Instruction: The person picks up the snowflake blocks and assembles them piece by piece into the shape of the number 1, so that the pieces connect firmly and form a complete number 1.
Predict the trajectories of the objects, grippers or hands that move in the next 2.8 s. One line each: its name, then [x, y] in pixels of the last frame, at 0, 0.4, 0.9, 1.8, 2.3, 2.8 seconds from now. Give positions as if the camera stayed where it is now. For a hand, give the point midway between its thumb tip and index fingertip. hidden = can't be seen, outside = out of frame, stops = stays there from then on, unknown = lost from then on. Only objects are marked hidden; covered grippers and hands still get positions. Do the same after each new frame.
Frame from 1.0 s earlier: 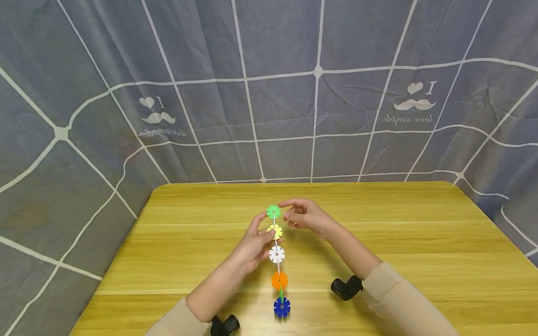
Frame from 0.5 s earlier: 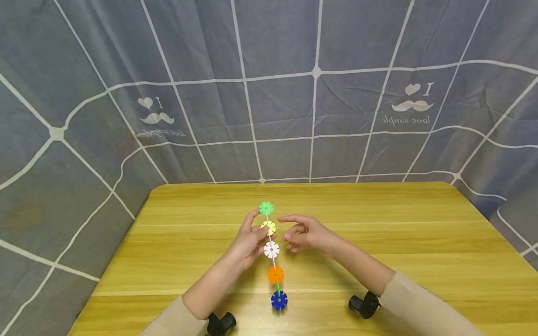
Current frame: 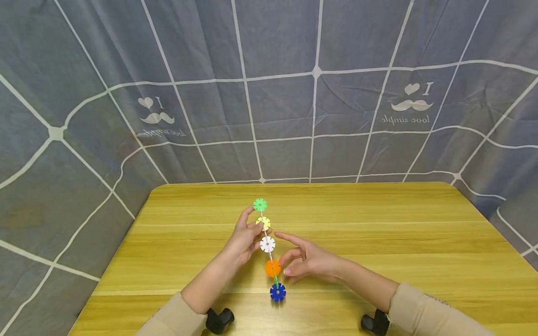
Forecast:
multicolored snowflake block chain: [267, 245] [268, 244] [271, 240] [280, 227] [284, 223] [285, 223]
left hand: [257, 215] [256, 214] [260, 210] [272, 198] [276, 196] [278, 198]
right hand: [277, 253] [274, 257] [276, 255] [284, 243] [288, 238] [289, 236]

